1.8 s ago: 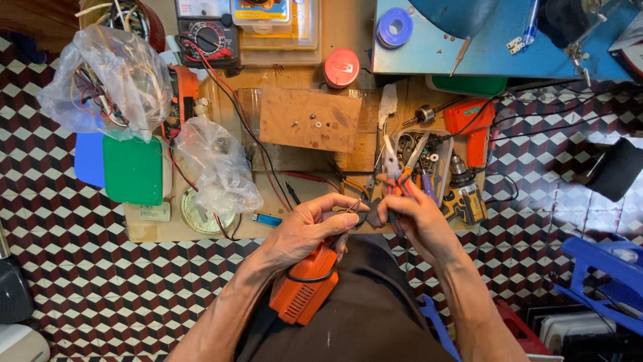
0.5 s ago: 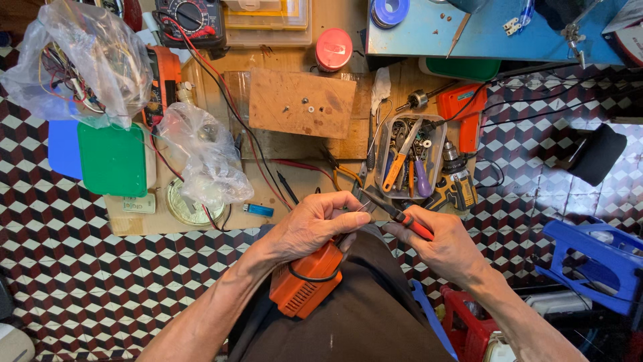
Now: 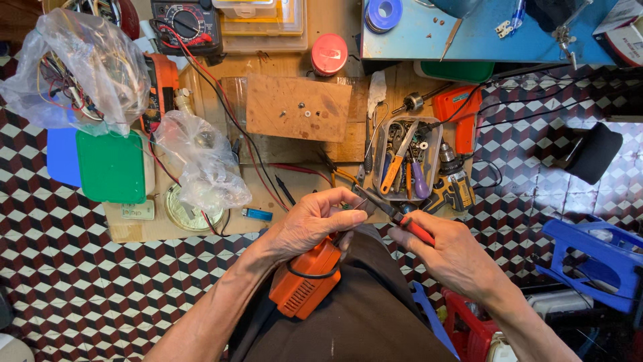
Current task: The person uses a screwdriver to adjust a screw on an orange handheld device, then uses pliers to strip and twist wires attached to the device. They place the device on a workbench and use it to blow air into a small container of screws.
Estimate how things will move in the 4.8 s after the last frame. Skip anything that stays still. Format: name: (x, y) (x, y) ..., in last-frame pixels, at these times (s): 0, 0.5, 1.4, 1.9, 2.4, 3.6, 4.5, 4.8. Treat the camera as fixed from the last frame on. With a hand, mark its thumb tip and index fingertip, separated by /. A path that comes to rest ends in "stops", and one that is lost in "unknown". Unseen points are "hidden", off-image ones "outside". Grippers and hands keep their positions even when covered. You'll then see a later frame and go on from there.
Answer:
orange soldering gun: (306, 279) (308, 276) (310, 271) (293, 276) (283, 296) (273, 287) (292, 275) (290, 276)
red-handled pliers: (396, 215) (396, 221) (396, 200) (404, 156) (411, 163) stops
purple-handled screwdriver: (418, 174) (418, 174) (418, 174) (418, 174) (418, 174) (455, 246) (399, 262) (398, 265)
black power cord with plug: (313, 276) (315, 272) (315, 270) (294, 275) (282, 304) (274, 282) (292, 268) (291, 269)
left hand: (358, 217)/(361, 218) (357, 214)/(365, 209) (343, 183)/(360, 210) (323, 208)/(317, 215) (292, 232)/(301, 235) (290, 222)/(304, 217) (300, 210)/(316, 206) (301, 212)/(316, 207)
right hand: (397, 234)/(397, 236) (392, 241)/(385, 217) (391, 209)/(387, 227) (388, 172)/(394, 164) (328, 191)/(333, 188) (451, 250)/(454, 221) (408, 262)/(399, 233) (407, 263)/(400, 232)

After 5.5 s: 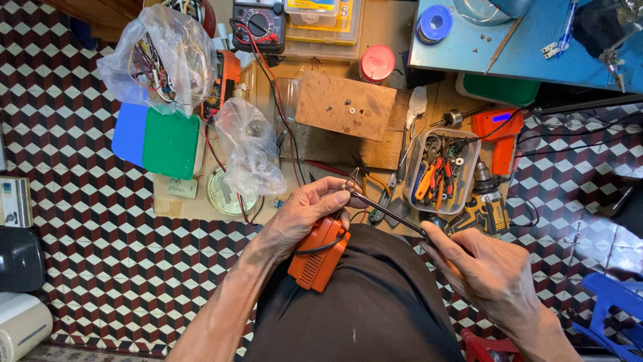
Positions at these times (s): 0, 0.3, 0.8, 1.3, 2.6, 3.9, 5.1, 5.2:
purple-handled screwdriver: (427, 235) (426, 239) (426, 240) (427, 239) (424, 247) (429, 248) stops
left hand: (343, 196)/(357, 193) (343, 198)/(358, 191) (343, 199)/(358, 194) (343, 200)/(358, 195) (358, 205)/(374, 190) (359, 206)/(366, 201) stops
right hand: (434, 253)/(428, 224) (428, 257)/(425, 225) (429, 259)/(426, 229) (436, 254)/(427, 235) (429, 263)/(424, 238) (429, 266)/(427, 243) (435, 256)/(426, 256) (436, 253)/(429, 256)

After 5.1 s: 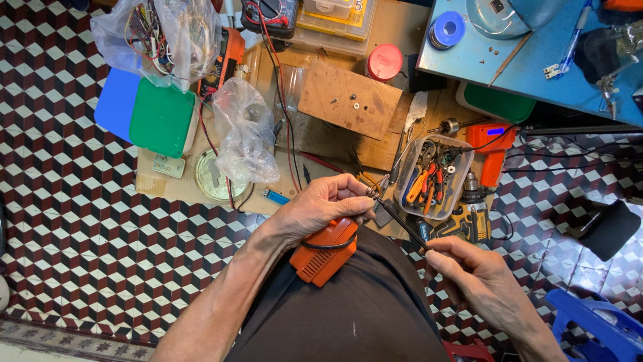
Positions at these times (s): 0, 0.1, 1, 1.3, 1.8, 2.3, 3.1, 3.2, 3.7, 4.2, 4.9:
orange soldering gun: (325, 250) (324, 251) (324, 251) (324, 251) (324, 252) (325, 251) (358, 218) (379, 213) (514, 262) (582, 210) outside
purple-handled screwdriver: (429, 250) (429, 251) (434, 259) (434, 259) (434, 260) (436, 259) (451, 203) stops
black power cord with plug: (330, 246) (329, 247) (329, 248) (329, 248) (329, 249) (331, 248) (344, 199) (367, 192) (526, 269) (574, 305) outside
left hand: (365, 202)/(370, 198) (366, 202)/(371, 198) (367, 205)/(371, 202) (367, 206)/(372, 203) (368, 206)/(372, 203) (369, 205)/(373, 202) (362, 140)/(370, 142) (375, 133)/(382, 134) (520, 324)/(512, 302) (575, 262)/(567, 239) outside
right hand: (433, 258)/(423, 258) (434, 255)/(426, 258) (438, 250)/(428, 264) (438, 250)/(429, 269) (437, 250)/(430, 271) (440, 252)/(432, 272) (386, 256)/(398, 208) (371, 245)/(394, 199) (450, 297)/(442, 279) outside outside

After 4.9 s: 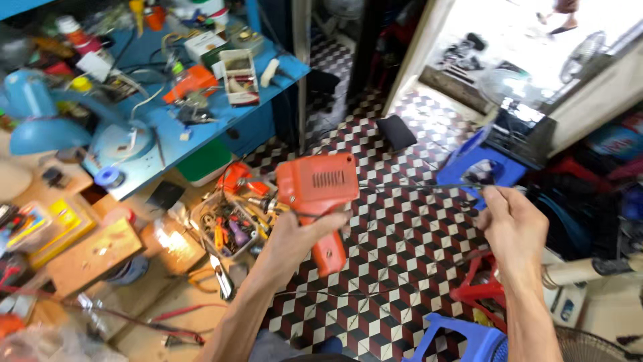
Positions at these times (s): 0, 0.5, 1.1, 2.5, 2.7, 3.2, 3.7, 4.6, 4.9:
orange soldering gun: (318, 193) (362, 179) (440, 66) (273, 66) (226, 139) (180, 330) (263, 251) (246, 122) (282, 61)
black power cord with plug: (432, 187) (350, 204) (346, 123) hidden (308, 190) (386, 215) (353, 235) (378, 121) (319, 95)
left hand: (335, 222)/(339, 210) (377, 220)/(384, 202) (388, 100)/(384, 71) (297, 55)/(283, 67) (238, 104)/(237, 121) (217, 290)/(193, 299) (303, 251)/(296, 237) (280, 133)/(268, 137) (296, 79)/(286, 79)
right hand: (487, 190)/(480, 191) (450, 202)/(407, 180) (427, 77)/(465, 43) (331, 149)/(309, 134) (357, 187)/(357, 195) (385, 183)/(384, 187) (359, 239)/(366, 234) (372, 121)/(375, 127) (320, 95)/(322, 96)

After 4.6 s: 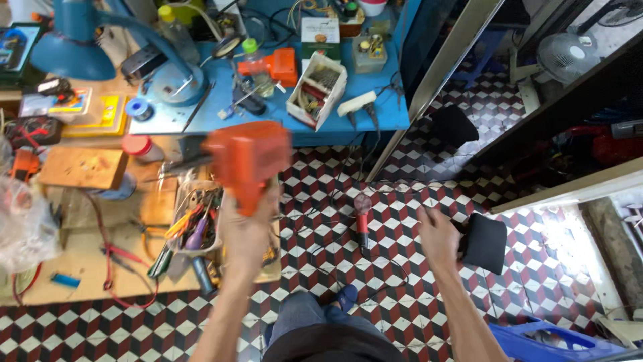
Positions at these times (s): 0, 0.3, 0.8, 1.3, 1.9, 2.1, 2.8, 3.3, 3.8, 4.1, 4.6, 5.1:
orange soldering gun: (248, 159) (352, 99) (372, 98) (368, 95) stops
black power cord with plug: (430, 214) (382, 148) (371, 135) (370, 141) (410, 149) (446, 135) (401, 139) (398, 133) (402, 138) (401, 132) (407, 124) (393, 116)
left hand: (275, 190)/(265, 184) (354, 127)/(344, 121) (358, 124)/(357, 108) (362, 117)/(349, 108) (358, 117)/(346, 104) (359, 117)/(346, 106) (362, 117)/(349, 108) stops
right hand: (422, 211)/(423, 217) (382, 149)/(386, 150) (373, 142)/(379, 134) (371, 159)/(378, 149) (423, 158)/(425, 164) (430, 130)/(422, 132) (407, 150)/(393, 160) (398, 139)/(403, 166) (405, 144)/(415, 172) (414, 140)/(407, 173) (416, 137)/(421, 169) (392, 122)/(400, 116)

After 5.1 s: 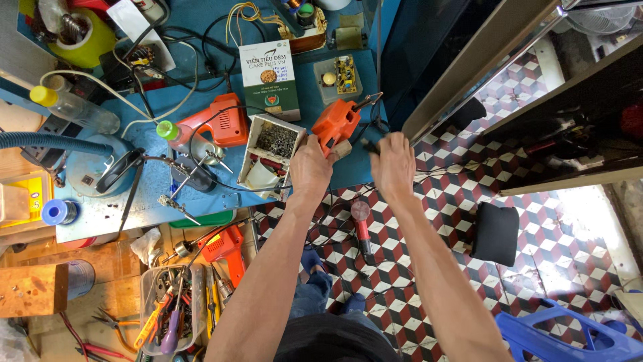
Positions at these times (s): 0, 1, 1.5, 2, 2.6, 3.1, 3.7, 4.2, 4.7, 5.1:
black power cord with plug: (372, 148) (353, 166) (352, 168) (343, 172) (340, 172) (351, 163) (350, 163) (349, 162) (345, 158) (342, 157)
right hand: (371, 155)/(379, 147) (352, 171)/(360, 169) (350, 175)/(359, 172) (343, 177)/(349, 172) (340, 179)/(348, 174) (350, 167)/(358, 164) (350, 168)/(354, 161) (348, 169)/(352, 164) (345, 163)/(352, 164) (343, 164)/(348, 163)

